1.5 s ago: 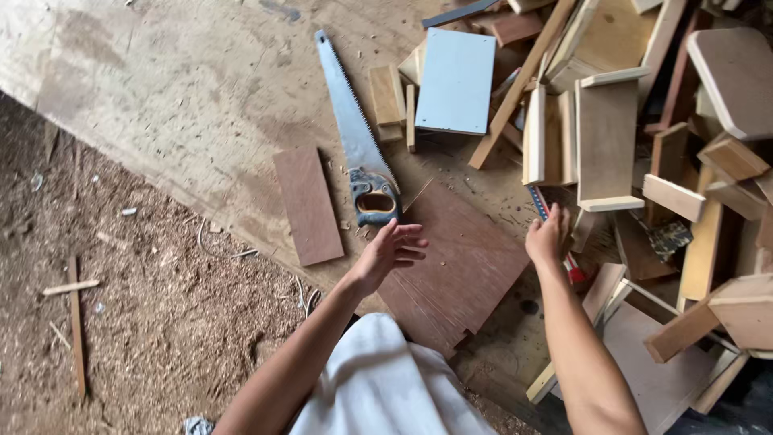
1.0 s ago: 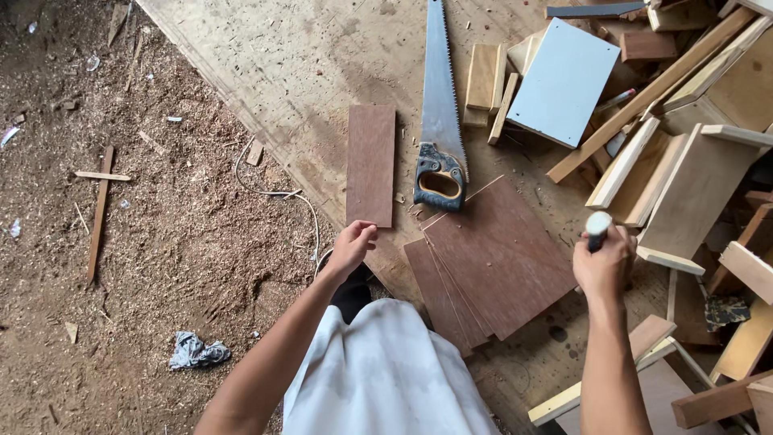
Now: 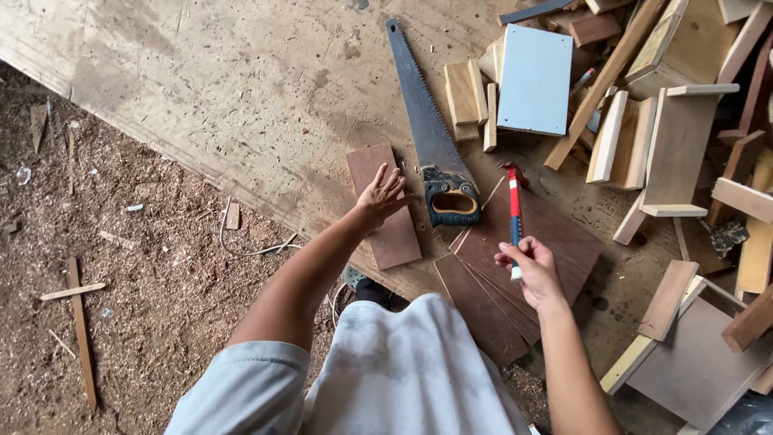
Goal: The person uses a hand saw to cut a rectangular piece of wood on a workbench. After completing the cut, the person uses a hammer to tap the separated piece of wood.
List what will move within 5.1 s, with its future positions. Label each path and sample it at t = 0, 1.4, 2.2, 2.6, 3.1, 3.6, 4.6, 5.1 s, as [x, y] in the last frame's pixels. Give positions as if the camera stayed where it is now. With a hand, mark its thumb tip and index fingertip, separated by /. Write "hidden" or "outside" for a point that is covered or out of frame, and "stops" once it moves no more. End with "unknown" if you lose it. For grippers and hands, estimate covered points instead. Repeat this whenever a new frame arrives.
red claw hammer with blue grip: [515, 215] [419, 204] [442, 174] [438, 187] [430, 187] [442, 179] [466, 166] [432, 187]
left hand: [383, 212]/[418, 194] [389, 201]/[367, 201] [369, 208]/[367, 206] [365, 205]/[367, 207] [373, 203]/[369, 205] [370, 206]/[367, 207] [369, 200]/[365, 205] [373, 204]/[363, 200]
right hand: [505, 248]/[519, 248] [422, 232]/[434, 242] [443, 227]/[451, 229] [439, 222]/[449, 233] [432, 214]/[444, 222] [444, 205]/[452, 221] [455, 208]/[456, 226] [437, 217]/[447, 229]

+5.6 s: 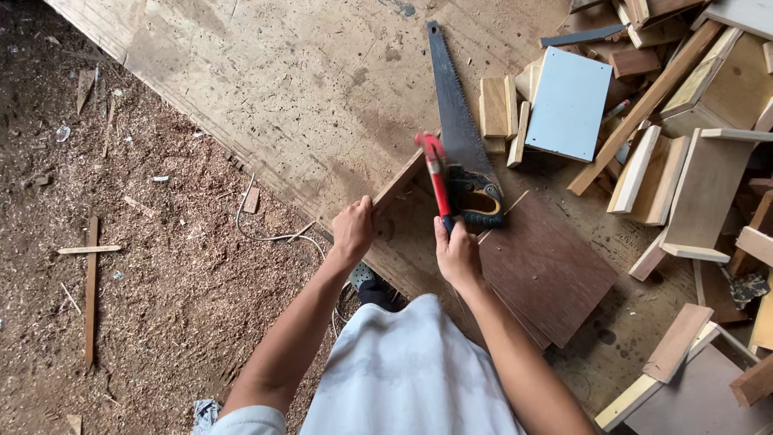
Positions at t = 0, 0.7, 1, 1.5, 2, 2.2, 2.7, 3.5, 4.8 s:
red claw hammer with blue grip: [440, 185] [444, 187] [459, 189] [458, 187] [456, 179] [424, 207] [432, 203] [433, 193] [426, 207]
narrow reddish-brown plywood piece: [393, 191] [399, 188] [404, 190] [402, 185] [403, 183] stops
left hand: [376, 203]/[366, 213] [383, 204]/[373, 210] [378, 204]/[374, 212] [384, 203]/[376, 208] [381, 199]/[378, 204] [380, 200]/[379, 204] [383, 199]/[379, 203] [387, 200]/[380, 203] [380, 220]/[376, 209]
right hand: [440, 217]/[448, 230] [442, 223]/[450, 237] [449, 229]/[455, 238] [446, 234]/[450, 242] [446, 231]/[450, 240] [428, 233]/[435, 248] [430, 235]/[437, 245] [439, 232]/[444, 242] [429, 239]/[437, 254]

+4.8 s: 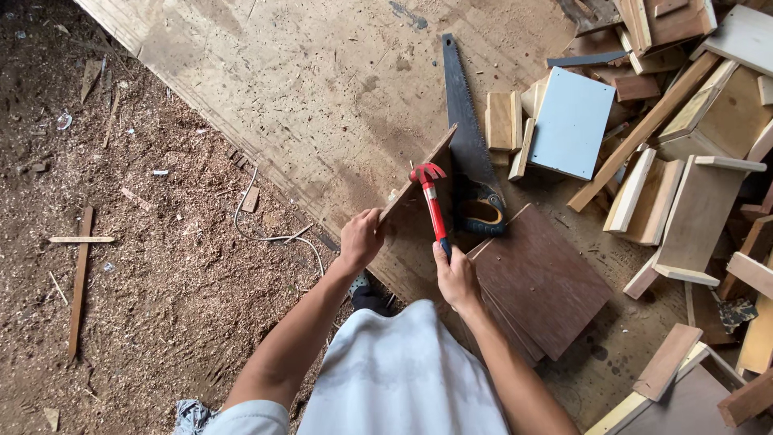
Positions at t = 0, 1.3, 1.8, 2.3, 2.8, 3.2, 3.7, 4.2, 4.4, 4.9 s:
red claw hammer with blue grip: [434, 211] [450, 197] [464, 199] [447, 205] [440, 208] [425, 224] [422, 234] [420, 232] [421, 224] [429, 227]
right hand: [436, 243]/[441, 258] [445, 245]/[451, 252] [453, 246]/[457, 255] [448, 249]/[452, 259] [448, 247]/[451, 260] [430, 253]/[440, 268] [426, 262]/[436, 275] [428, 262]/[436, 272] stops

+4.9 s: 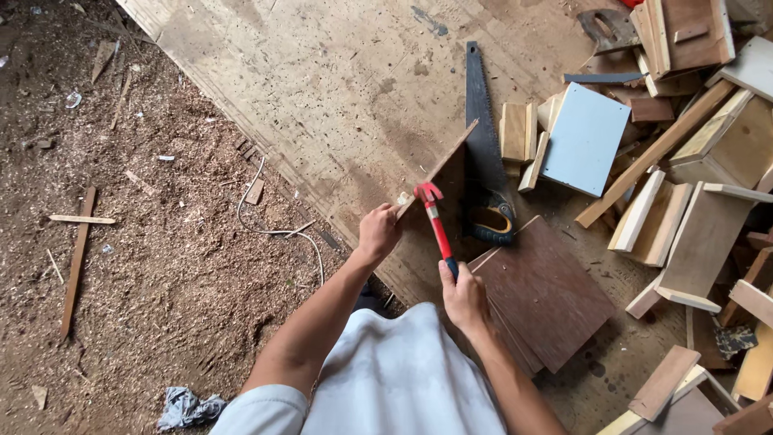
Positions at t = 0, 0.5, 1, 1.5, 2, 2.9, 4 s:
red claw hammer with blue grip: [437, 228] [426, 238] [423, 235] [457, 219] [426, 229] [425, 239] [417, 255]
right hand: [439, 262]/[447, 275] [432, 266]/[441, 277] [430, 265]/[441, 277] [460, 262]/[463, 278] [439, 270]/[447, 281] [429, 272]/[437, 285] [426, 280]/[435, 290]

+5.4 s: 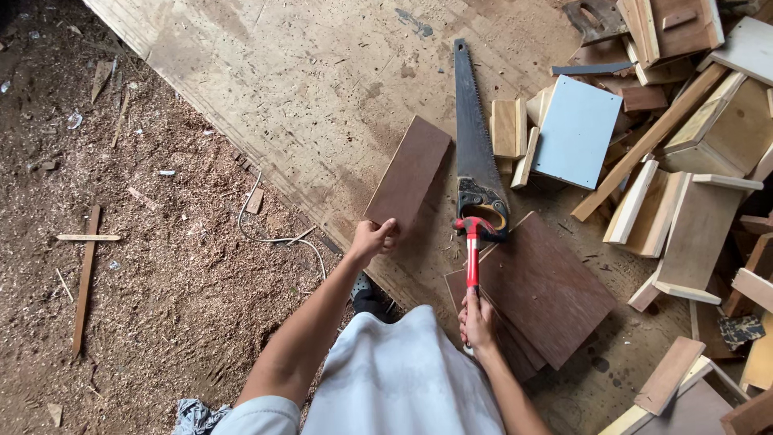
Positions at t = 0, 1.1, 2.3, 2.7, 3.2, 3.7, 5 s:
red claw hammer with blue grip: [472, 266] [469, 278] [576, 314] [571, 313] [579, 311] [579, 313] [550, 280]
narrow reddish-brown plywood piece: [495, 335] [495, 335] [533, 332] [525, 330] [512, 325] [517, 328] [447, 249]
left hand: [393, 220]/[397, 232] [397, 234]/[389, 191] [474, 292]/[463, 254] [477, 288]/[450, 256] [465, 260]/[454, 263] [472, 287]/[454, 262] [373, 240]/[372, 243]
right hand: [472, 291]/[465, 307] [463, 299]/[465, 314] [555, 336]/[563, 350] [550, 336]/[557, 348] [556, 334]/[560, 344] [554, 329]/[563, 341] [531, 305]/[525, 313]

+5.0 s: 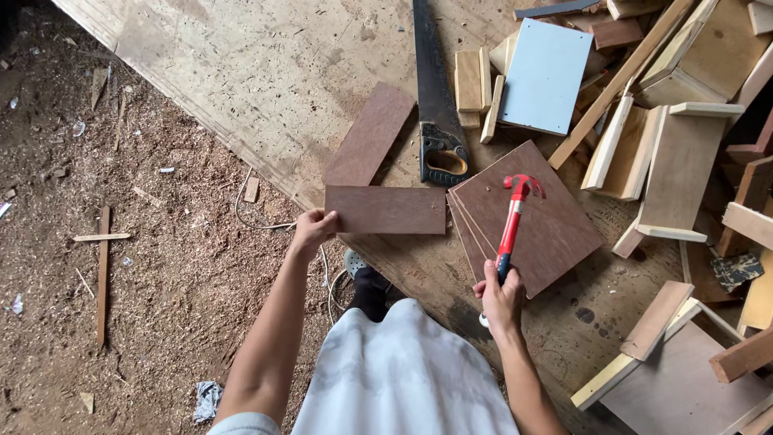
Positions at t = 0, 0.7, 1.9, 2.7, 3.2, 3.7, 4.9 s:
red claw hammer with blue grip: [510, 232] [461, 212] [426, 188] [412, 180] [408, 197] [404, 205] [395, 209]
narrow reddish-brown plywood piece: [386, 210] [369, 194] [370, 165] [397, 178] [382, 161] [386, 154] [384, 161]
left hand: [335, 210]/[337, 214] [335, 207]/[334, 201] [350, 196]/[345, 201] [377, 220]/[373, 223] [364, 204]/[360, 188] [364, 212]/[366, 192] [368, 210]/[368, 189]
right hand: [490, 259]/[488, 268] [452, 247]/[457, 256] [427, 228]/[442, 237] [415, 216]/[427, 225] [410, 237]/[421, 241] [412, 245]/[428, 250] [404, 239]/[419, 243]

